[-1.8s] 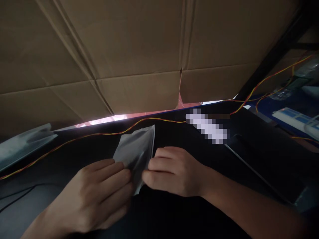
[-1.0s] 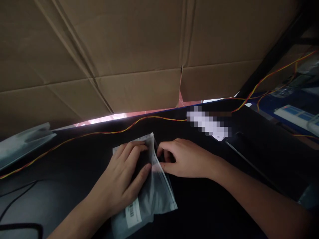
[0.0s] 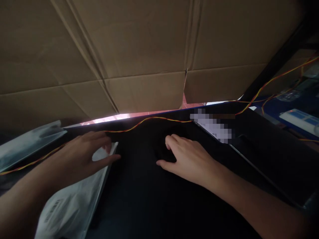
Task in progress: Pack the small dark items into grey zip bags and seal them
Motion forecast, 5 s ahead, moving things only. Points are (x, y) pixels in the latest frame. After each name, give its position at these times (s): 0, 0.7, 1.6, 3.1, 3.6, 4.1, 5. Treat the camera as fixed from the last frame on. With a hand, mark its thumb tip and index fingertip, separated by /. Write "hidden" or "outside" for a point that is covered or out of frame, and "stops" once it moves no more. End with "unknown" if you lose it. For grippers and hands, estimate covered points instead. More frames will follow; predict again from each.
translucent grey zip bag with barcode label: (77, 196) (53, 193) stops
small black fabric item: (165, 151) (146, 162) (148, 181) (149, 185) (145, 185) (150, 185) (146, 187)
left hand: (119, 156)/(111, 153) (127, 181)/(125, 172) (114, 215)/(125, 212) (129, 185)/(124, 178) (135, 164)/(138, 152) (128, 238)/(148, 153) (135, 158)/(132, 137)
right hand: (161, 158)/(171, 152) (175, 136)/(169, 130) (172, 195)/(168, 200) (175, 215)/(169, 203) (159, 171)/(151, 157) (166, 218)/(148, 153) (160, 155)/(157, 138)

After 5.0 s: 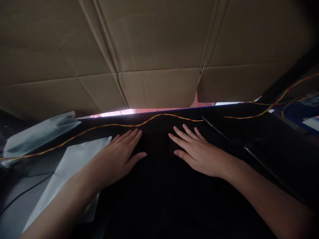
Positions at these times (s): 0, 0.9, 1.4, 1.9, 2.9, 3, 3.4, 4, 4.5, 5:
translucent grey zip bag with barcode label: (71, 179) (71, 179) (71, 179) (71, 179) (71, 179) (71, 179) (71, 179) (71, 179) (71, 179) (93, 179)
small black fabric item: (157, 183) (164, 187) (170, 186) (176, 186) (175, 180) (159, 179) (152, 183) (156, 183) (154, 179) (159, 170)
left hand: (148, 153)/(144, 132) (138, 188)/(138, 188) unknown
right hand: (173, 152)/(168, 134) (195, 171)/(186, 171) unknown

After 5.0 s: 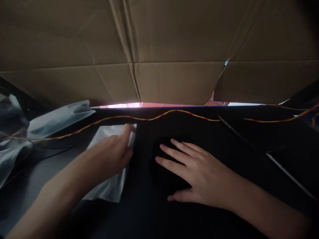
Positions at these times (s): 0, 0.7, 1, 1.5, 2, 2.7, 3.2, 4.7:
translucent grey zip bag with barcode label: (112, 168) (143, 172) (154, 178) (153, 183) (158, 184) (162, 186) (158, 183) (175, 222)
small black fabric item: (173, 166) (174, 157) (175, 168) (165, 177) (165, 179) (162, 178) (157, 171) (167, 201)
right hand: (171, 197)/(157, 159) (174, 172)/(164, 156) (167, 201)/(157, 177) (164, 206)/(151, 184) (177, 216)/(159, 186) (165, 183)/(154, 171) (171, 174)/(169, 156) (177, 151)/(180, 154)

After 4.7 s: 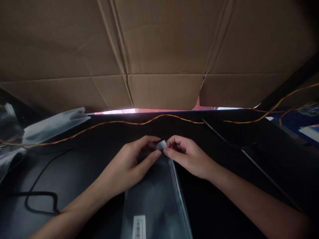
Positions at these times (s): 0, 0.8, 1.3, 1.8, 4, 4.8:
translucent grey zip bag with barcode label: (154, 198) (129, 182) (101, 174) (70, 166) (120, 171) (141, 172)
small black fabric item: (152, 189) (131, 176) hidden hidden (124, 164) (146, 166)
left hand: (161, 154)/(163, 144) (139, 137)/(139, 129) unknown
right hand: (162, 149)/(166, 151) (157, 198)/(167, 204) (173, 145)/(186, 157) (172, 148)/(182, 158) (168, 164)/(171, 133) (158, 192)/(160, 196)

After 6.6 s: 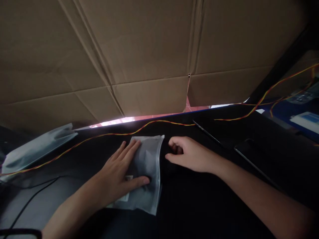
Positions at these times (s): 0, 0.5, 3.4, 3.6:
translucent grey zip bag with barcode label: (137, 174) (104, 171) (69, 178) (69, 178)
small black fabric item: (160, 165) (170, 161) (152, 187) (151, 184)
left hand: (146, 179)/(141, 142) (118, 160)/(112, 152) (115, 156)/(123, 154) (127, 164)/(131, 166)
right hand: (167, 157)/(168, 155) (168, 153)/(177, 144) (179, 135)/(177, 133) (173, 147)/(170, 145)

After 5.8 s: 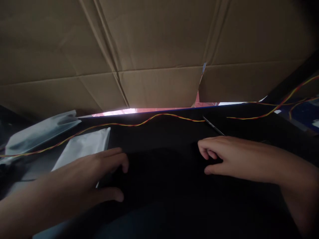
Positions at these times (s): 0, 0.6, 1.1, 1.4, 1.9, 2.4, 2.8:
small black fabric item: (162, 173) (172, 174) (177, 175) (175, 178) (168, 182) (161, 180) (158, 179)
right hand: (213, 168)/(214, 165) (226, 154)/(229, 144) unknown

